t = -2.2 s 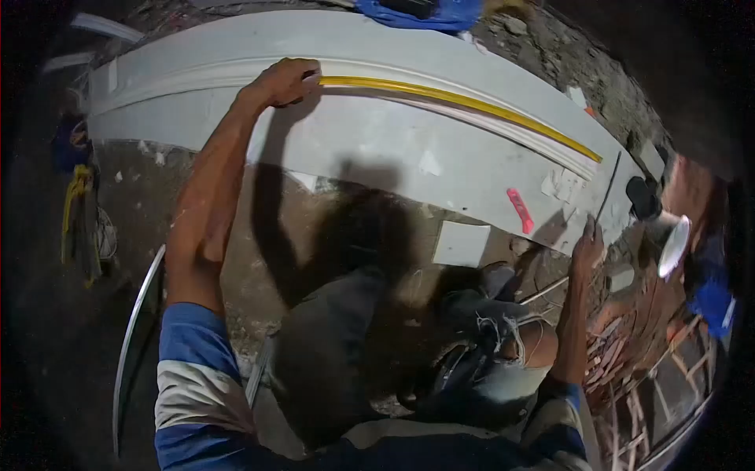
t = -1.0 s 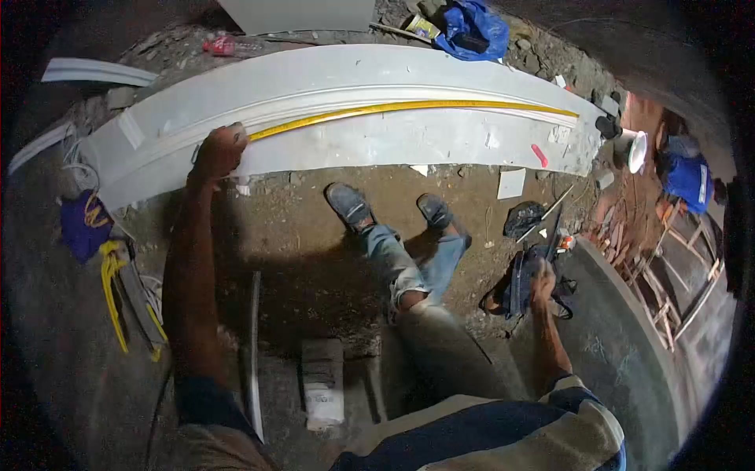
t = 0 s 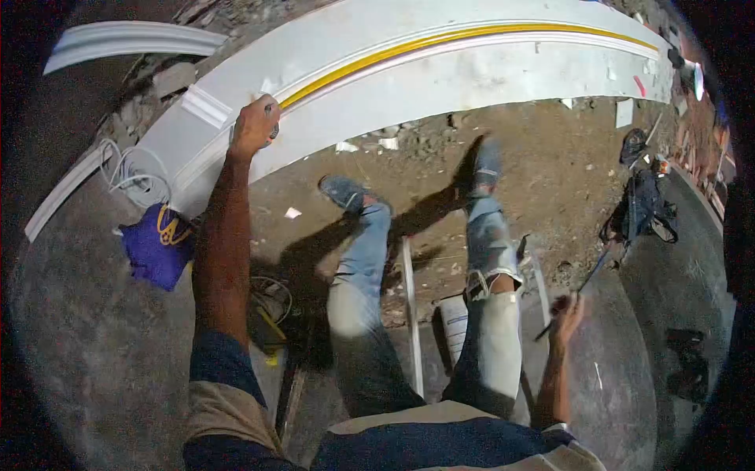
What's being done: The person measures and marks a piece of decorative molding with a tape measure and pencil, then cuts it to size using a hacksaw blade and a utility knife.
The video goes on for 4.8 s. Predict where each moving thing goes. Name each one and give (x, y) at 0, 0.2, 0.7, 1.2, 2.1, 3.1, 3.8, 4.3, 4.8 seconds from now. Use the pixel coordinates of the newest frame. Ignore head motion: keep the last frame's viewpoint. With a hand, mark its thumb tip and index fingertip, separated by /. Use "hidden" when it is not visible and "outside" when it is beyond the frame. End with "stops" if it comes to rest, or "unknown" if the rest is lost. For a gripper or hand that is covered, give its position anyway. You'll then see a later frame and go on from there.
orange and black tape measure: (268, 121) (252, 135) (264, 117) (261, 122) (249, 132) stops
blue hacksaw blade: (578, 288) (520, 256) (499, 165) (525, 115) (294, 120) (293, 115) (290, 110) (291, 108) (293, 117)
left hand: (278, 107)/(276, 110) (261, 119)/(258, 123) (271, 101)/(267, 107) (267, 103)/(261, 105) (257, 112)/(249, 112) stops
right hand: (573, 295)/(569, 292) (511, 270)/(517, 267) (494, 166)/(492, 169) (531, 111)/(530, 101) (300, 135)/(298, 120) (301, 133)/(297, 117) (302, 129)/(296, 111) (299, 124)/(295, 111) (293, 124)/(289, 121)

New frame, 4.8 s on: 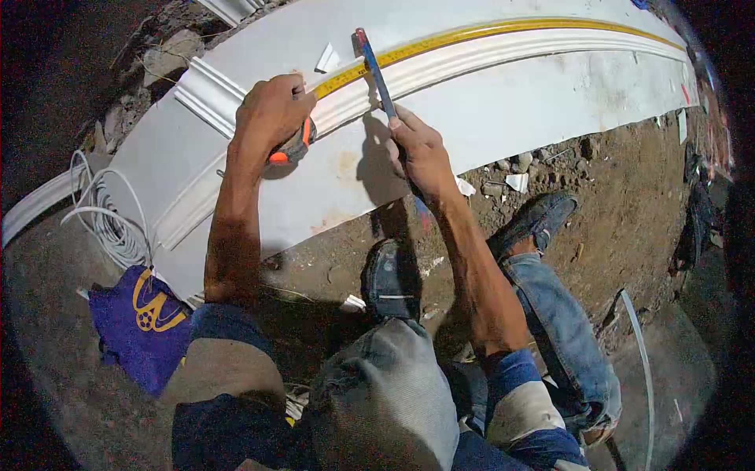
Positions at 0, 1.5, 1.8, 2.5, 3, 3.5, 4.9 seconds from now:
orange and black tape measure: (293, 142) (293, 142) (293, 143) (329, 177) (463, 183) (523, 148) (346, 198)
blue hacksaw blade: (388, 106) (381, 100) (387, 111) (529, 127) (564, 131) (571, 126) (500, 146)
left hand: (308, 94)/(295, 98) (307, 97)/(295, 102) (310, 96)/(295, 98) (366, 133)/(350, 132) (492, 149)/(480, 149) (544, 120)/(534, 118) (377, 191)/(358, 173)
right hand: (393, 119)/(377, 120) (389, 130)/(388, 118) (397, 141)/(397, 134) (522, 117)/(509, 119) (563, 115)/(556, 117) (570, 108)/(565, 112) (489, 152)/(478, 157)

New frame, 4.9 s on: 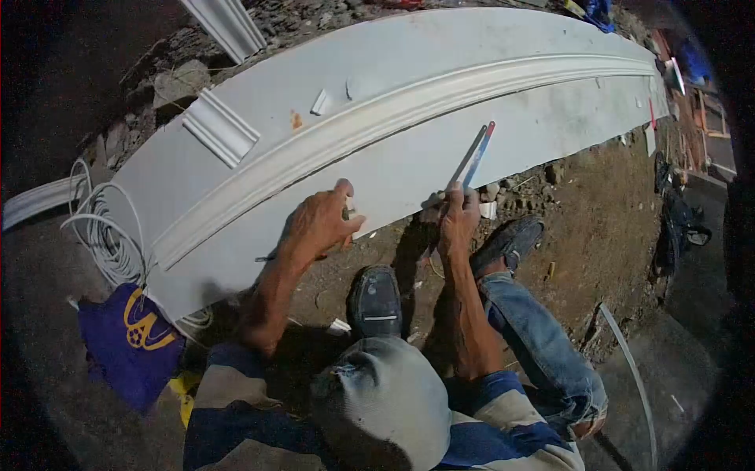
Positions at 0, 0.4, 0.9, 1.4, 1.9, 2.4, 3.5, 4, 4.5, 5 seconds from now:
orange and black tape measure: (335, 226) (311, 232) stops
blue hacksaw blade: (467, 178) (402, 158) (372, 152) (372, 151) (372, 150) (371, 149) (372, 151) (372, 152) (380, 167) (371, 150)
left hand: (362, 220)/(346, 205) (344, 178)/(327, 122) (331, 159)/(329, 111) stops
right hand: (458, 184)/(449, 189) (407, 188)/(408, 176) (380, 182)/(382, 173) (387, 176)/(387, 177) (383, 180)/(387, 179) (381, 180)/(386, 179) (379, 180)/(386, 175) (378, 184)/(386, 176) (387, 186)/(390, 189) (374, 182)/(380, 167)

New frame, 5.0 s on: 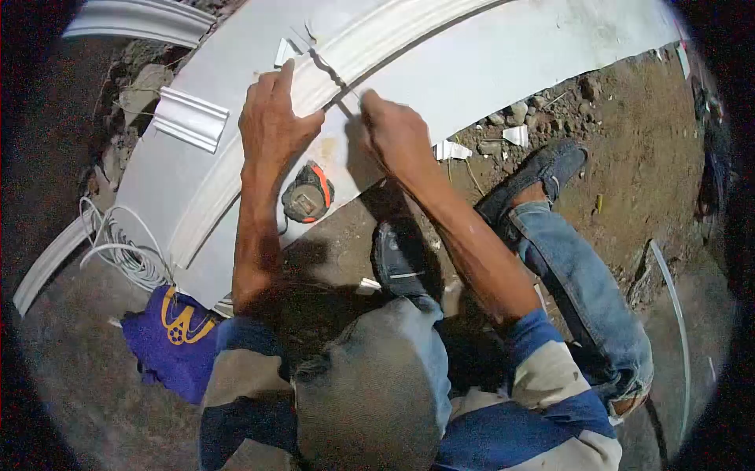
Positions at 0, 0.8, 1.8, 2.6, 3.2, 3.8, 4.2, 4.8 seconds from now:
blue hacksaw blade: (349, 88) (345, 83) (371, 108) (356, 90) (351, 88) (359, 96) (357, 94) (381, 120)
left hand: (312, 110)/(291, 64) (313, 109)/(292, 62) (313, 111)/(293, 63) (316, 114)/(295, 64) (324, 106)/(296, 53) stops
right hand: (363, 125)/(366, 105) (364, 98)/(364, 103) (382, 143)/(390, 131) (366, 125)/(373, 111) (374, 119)/(375, 119) (382, 125)/(386, 129) (377, 117)/(384, 122) (402, 145)/(408, 160)

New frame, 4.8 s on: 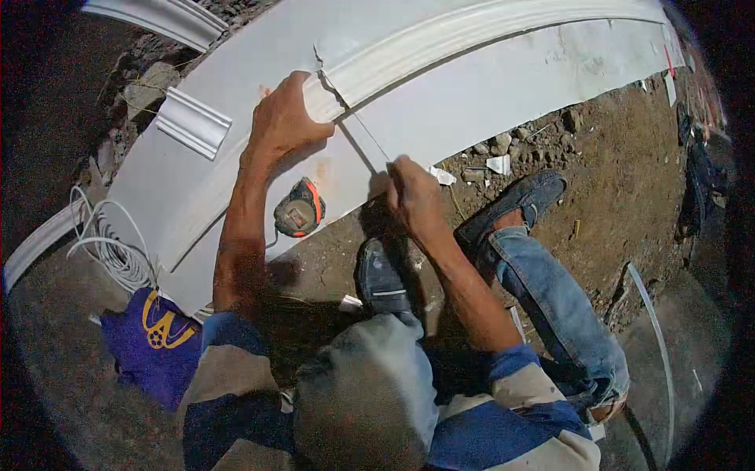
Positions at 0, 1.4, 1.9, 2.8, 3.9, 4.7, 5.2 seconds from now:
blue hacksaw blade: (376, 144) (364, 127) (374, 141) (351, 114) (361, 124) (376, 143) (355, 114)
right hand: (393, 169)/(398, 183) (375, 151)/(381, 152) (384, 164)/(394, 165) (365, 135)/(371, 134) (372, 140)/(381, 141) (389, 169)/(394, 165) (370, 135)/(375, 135)

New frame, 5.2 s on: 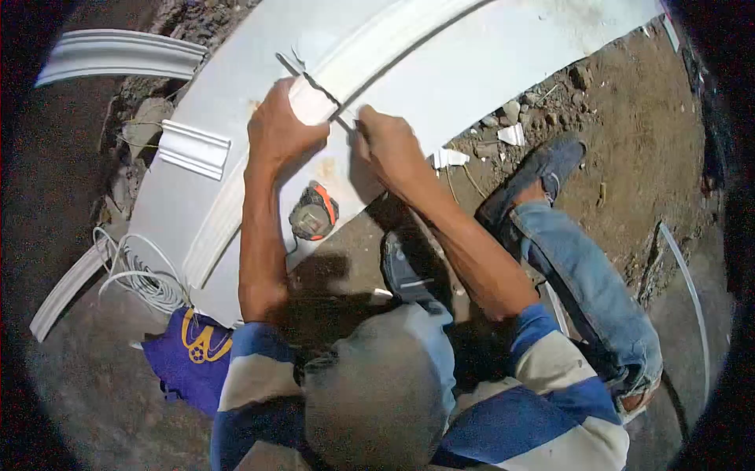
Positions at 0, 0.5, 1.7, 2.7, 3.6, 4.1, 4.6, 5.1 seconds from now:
blue hacksaw blade: (347, 111) (360, 124) (372, 134) (371, 134) (365, 128) (370, 140) (350, 116) (356, 119)
long white decorative molding: (408, 27) (408, 25) (405, 29) (411, 24) (410, 17) (418, 8) (418, 14) (416, 15)
left hand: (321, 120)/(294, 81) (318, 120)/(292, 81) (324, 122)/(293, 82) (324, 120)/(294, 81) (305, 90)/(292, 111) (302, 86)/(283, 104) (305, 87)/(293, 106) (306, 86)/(303, 99)
right hand: (366, 128)/(371, 128) (379, 148)/(387, 146) (389, 159)/(396, 157) (390, 159)/(396, 159) (386, 160)/(389, 152) (397, 164)/(393, 159) (368, 137)/(373, 135) (376, 145)/(376, 141)

